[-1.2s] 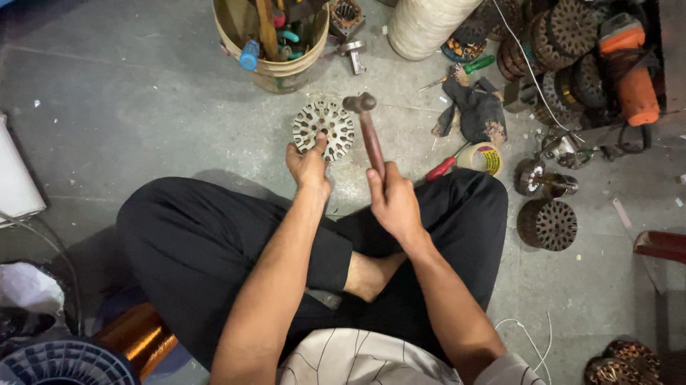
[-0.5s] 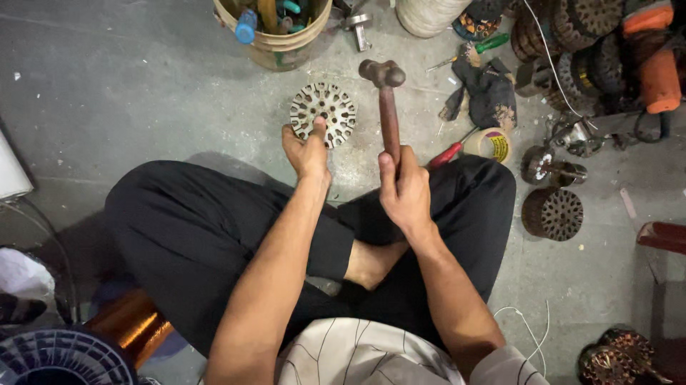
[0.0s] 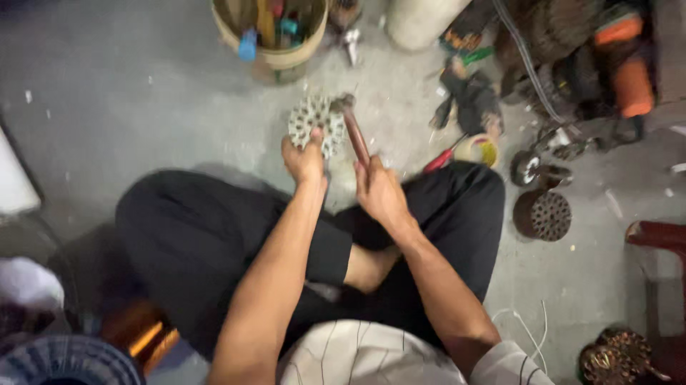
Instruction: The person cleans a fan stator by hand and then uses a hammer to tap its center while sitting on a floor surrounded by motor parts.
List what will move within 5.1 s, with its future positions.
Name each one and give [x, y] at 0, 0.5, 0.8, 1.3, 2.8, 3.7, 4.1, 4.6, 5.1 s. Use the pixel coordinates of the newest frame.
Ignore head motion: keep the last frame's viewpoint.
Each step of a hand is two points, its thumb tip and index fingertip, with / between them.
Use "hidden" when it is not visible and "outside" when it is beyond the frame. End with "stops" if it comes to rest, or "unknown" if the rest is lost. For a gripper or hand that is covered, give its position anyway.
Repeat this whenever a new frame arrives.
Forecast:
ball-peen hammer with wooden handle: [356, 137] [409, 139] [401, 117] [383, 119] [424, 104] [393, 113] [426, 101] [406, 102] [445, 86]
round slotted silver fan stator: [317, 126] [322, 122] [344, 128] [332, 129] [367, 114] [365, 112] [364, 114] [365, 112] [374, 116]
left hand: [319, 133]/[304, 132] [326, 134]/[312, 132] [330, 148]/[341, 131] [330, 149]/[295, 117] [356, 143]/[365, 93] [359, 143]/[356, 84] [357, 146]/[353, 88] [358, 142]/[354, 87] [381, 146]/[388, 92]
right hand: [364, 161]/[371, 165] [398, 155]/[399, 171] [379, 127]/[380, 141] [349, 135]/[364, 132] [424, 127]/[438, 128] [413, 129]/[425, 125] [429, 124]/[441, 122] [420, 121]/[428, 116] [449, 111]/[460, 108]

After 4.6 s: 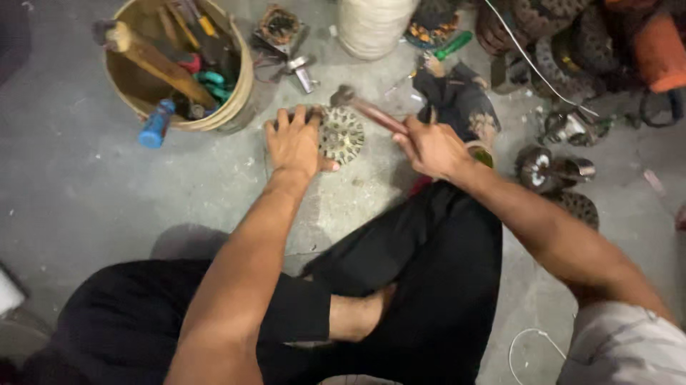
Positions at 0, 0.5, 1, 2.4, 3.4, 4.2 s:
ball-peen hammer with wooden handle: [381, 118] [418, 98] [422, 88] [397, 130] [400, 142] [404, 125]
round slotted silver fan stator: [336, 136] [347, 138] [359, 135] [353, 139] [357, 137] [359, 134]
left hand: [334, 172]/[318, 111] [362, 170]/[360, 107] [360, 152]/[338, 89] [340, 168]/[343, 111] [344, 166]/[347, 108] [346, 163]/[347, 103]
right hand: [399, 138]/[409, 128] [427, 127]/[441, 119] [432, 119]/[441, 117] [416, 151]/[430, 140] [422, 159]/[439, 147] [417, 146]/[432, 136]

